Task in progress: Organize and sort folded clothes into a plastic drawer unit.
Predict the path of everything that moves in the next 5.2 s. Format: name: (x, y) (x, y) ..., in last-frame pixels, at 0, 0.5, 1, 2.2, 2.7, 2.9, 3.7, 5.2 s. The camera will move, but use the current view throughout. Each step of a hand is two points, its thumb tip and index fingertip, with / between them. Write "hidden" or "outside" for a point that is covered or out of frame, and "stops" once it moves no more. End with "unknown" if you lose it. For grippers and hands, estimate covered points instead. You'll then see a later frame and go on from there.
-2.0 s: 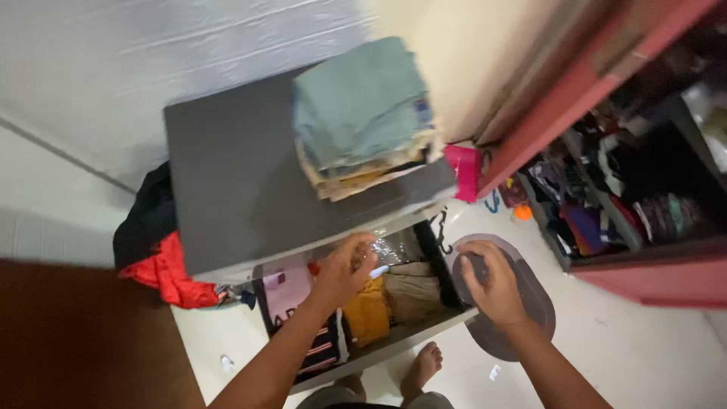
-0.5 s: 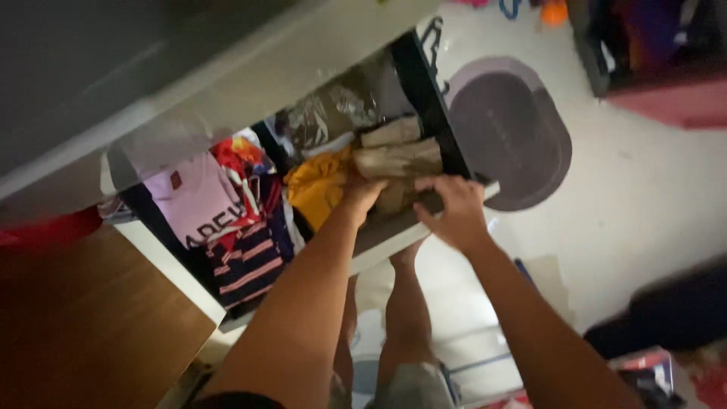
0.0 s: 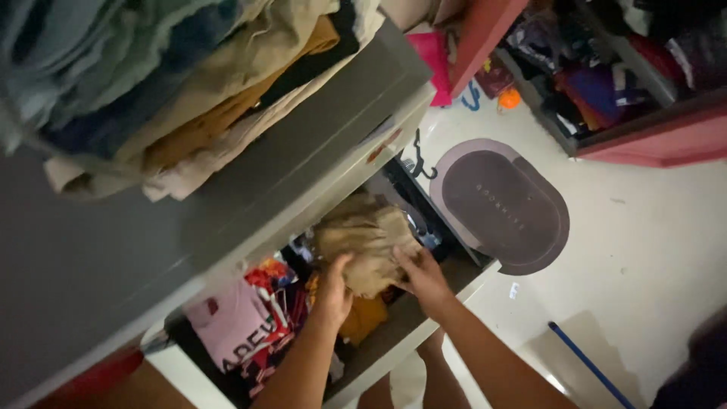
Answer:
crumpled khaki shorts: (366, 243) (353, 198) (344, 209) stops
folded sage green shorts: (80, 40) (80, 40) (80, 40) (80, 40) outside outside outside (359, 275)
left hand: (346, 257)/(354, 255) (319, 193)/(320, 182) (338, 260)/(339, 270) (124, 363)/(141, 341) (41, 375)/(68, 347) (40, 369)/(67, 341) outside (340, 281)/(313, 276)
right hand: (395, 251)/(402, 244) (392, 254)/(395, 244) (422, 297)/(417, 275) (84, 290)/outside (92, 121)/outside (56, 93)/outside outside (418, 268)/(407, 257)

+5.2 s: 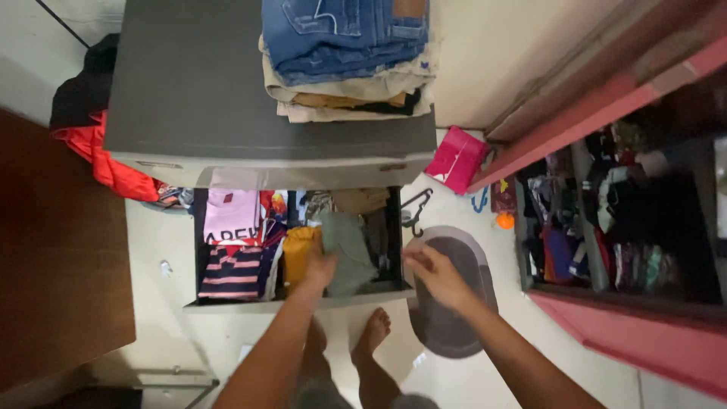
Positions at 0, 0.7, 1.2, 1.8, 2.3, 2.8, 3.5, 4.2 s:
blue denim shorts with brown leather patch: (343, 28) (343, 28) (343, 28) outside (204, 89) (278, 229) (357, 258) (333, 257)
left hand: (332, 249)/(315, 233) (277, 193)/(283, 182) (215, 140)/(225, 132) (196, 56)/(235, 57) (178, 96)/(229, 94) (254, 216)/(254, 204) (338, 258)/(327, 242) (283, 233)/(287, 225)
right hand: (409, 264)/(404, 255) (354, 202)/(350, 188) (271, 85)/outside (235, 5)/outside (239, 102)/(232, 112) (301, 216)/(310, 204) (378, 263)/(386, 247) (303, 143)/(298, 120)

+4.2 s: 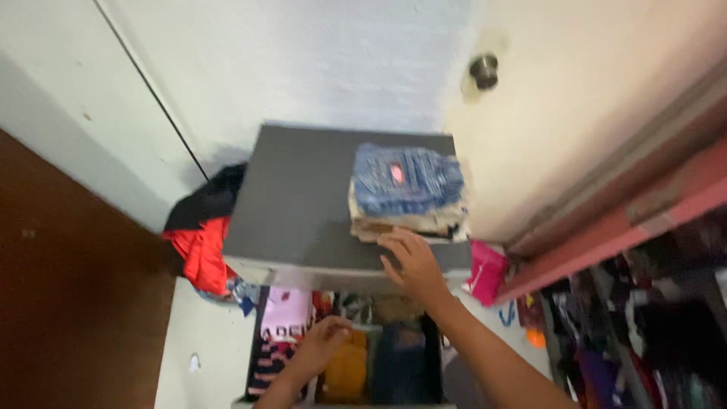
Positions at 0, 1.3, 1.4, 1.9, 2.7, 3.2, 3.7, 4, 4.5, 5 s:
faded denim shorts with pink patch: (406, 178) (331, 265) (346, 291) (389, 364) (416, 326) (415, 335) (418, 326) (417, 320) (416, 338) (416, 338)
left hand: (345, 335)/(348, 327) (298, 261)/(319, 261) (310, 281)/(333, 286) (374, 346)/(366, 339) (399, 337)/(390, 320) (401, 346)/(384, 337) (410, 342)/(390, 346) (404, 355)/(398, 348) (376, 360)/(373, 357) (363, 294)/(367, 285)
right hand: (385, 259)/(383, 243) (370, 277)/(370, 267) (365, 301)/(362, 288) (403, 377)/(408, 366) (433, 319)/(429, 299) (428, 357)/(430, 345) (439, 359)/(443, 342) (430, 371)/(429, 356) (430, 374)/(421, 366) (389, 223)/(390, 194)

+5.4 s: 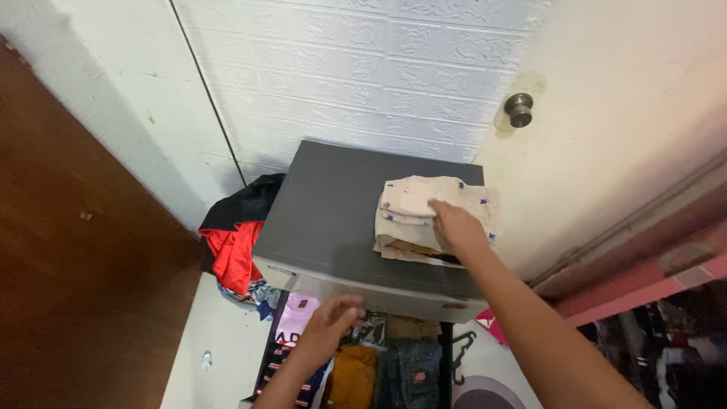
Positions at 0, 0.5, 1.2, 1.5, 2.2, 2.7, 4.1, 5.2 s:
cream shorts with blue star print: (432, 202) (425, 199) (435, 168) (430, 192) (406, 245) (350, 375) (351, 344) (351, 344)
folded plain beige shorts: (407, 233) (407, 233) (407, 233) (407, 233) (407, 233) (407, 233) (407, 233) (338, 205)
left hand: (352, 312)/(358, 304) (389, 241)/(388, 222) (388, 169)/(388, 155) (388, 217)/(386, 204) (396, 237)/(400, 230) (331, 345)/(342, 346) (341, 295)/(358, 286) (286, 182)/(338, 189)
right hand: (438, 220)/(432, 203) (455, 239)/(448, 207) (492, 148)/(482, 138) (468, 227)/(459, 204) (419, 253)/(425, 235) (374, 349)/(369, 350) (374, 242)/(381, 203) (400, 230)/(425, 222)

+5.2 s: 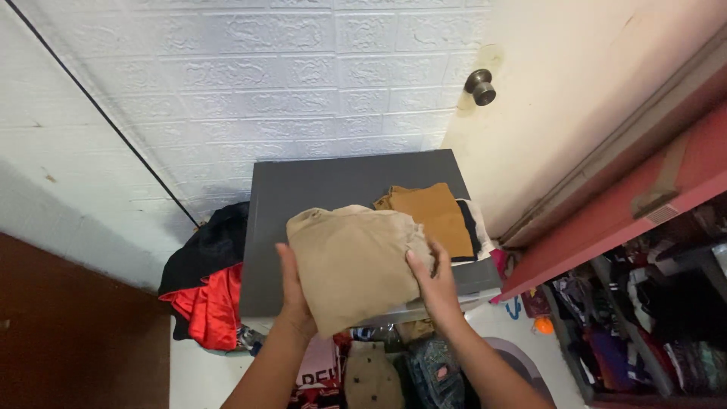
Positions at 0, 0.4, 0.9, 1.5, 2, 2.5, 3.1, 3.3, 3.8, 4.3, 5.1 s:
folded plain beige shorts: (354, 264) (437, 350) outside (408, 395) (405, 381) (399, 385) (365, 359) (369, 357) (365, 343) stops
folded mustard brown shorts: (431, 217) (431, 217) (431, 217) (431, 217) (431, 217) (431, 217) (431, 217) (431, 217) (431, 217) (431, 217) (346, 319)
left hand: (275, 244)/(336, 230) (374, 318)/(392, 310) (374, 386)/(373, 381) (384, 381)/(380, 379) outside outside (370, 392)/(360, 367) (371, 390)/(368, 364) outside/(363, 380) (370, 400)/(366, 387) (346, 334)/(354, 309)
right hand: (413, 256)/(433, 237) (449, 308)/(407, 323) (416, 374)/(426, 405) (407, 363)/(402, 374) (421, 369)/(426, 347) (423, 390)/(420, 374) (402, 408)/(385, 380) (393, 397)/(376, 365) (422, 381)/(411, 363) (436, 247)/(424, 216) (401, 293)/(416, 259)

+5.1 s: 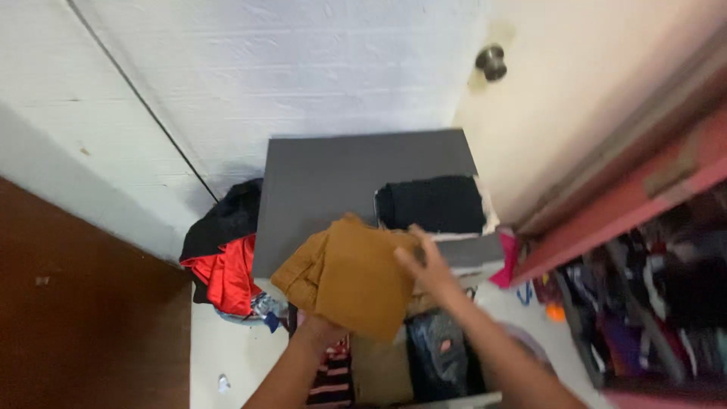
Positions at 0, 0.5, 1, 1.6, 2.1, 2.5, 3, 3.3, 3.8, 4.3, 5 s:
folded mustard brown shorts: (350, 276) (363, 359) (360, 340) stops
folded black shorts: (432, 206) (432, 206) (432, 206) (436, 197) (430, 206) (400, 184) (360, 267) (383, 356) (379, 336) (386, 324) (373, 319)
left hand: (350, 291)/(359, 272) (336, 333)/(358, 341) (355, 364)/(349, 358) (355, 270)/(364, 265) (359, 271)/(367, 268) (357, 258)/(362, 250) (305, 283)/(341, 280) (344, 351)/(346, 351) (346, 324)/(325, 318) (369, 336)/(374, 312) (358, 356)/(360, 352)
right hand: (397, 254)/(413, 228) (396, 359)/(402, 353) (396, 289)/(395, 272) (435, 198)/(446, 182) (459, 209)/(483, 203) (409, 184)/(423, 172) (381, 256)/(376, 234) (421, 352)/(435, 337) (414, 327)/(415, 321) (418, 327)/(412, 306) (380, 249)/(381, 214)

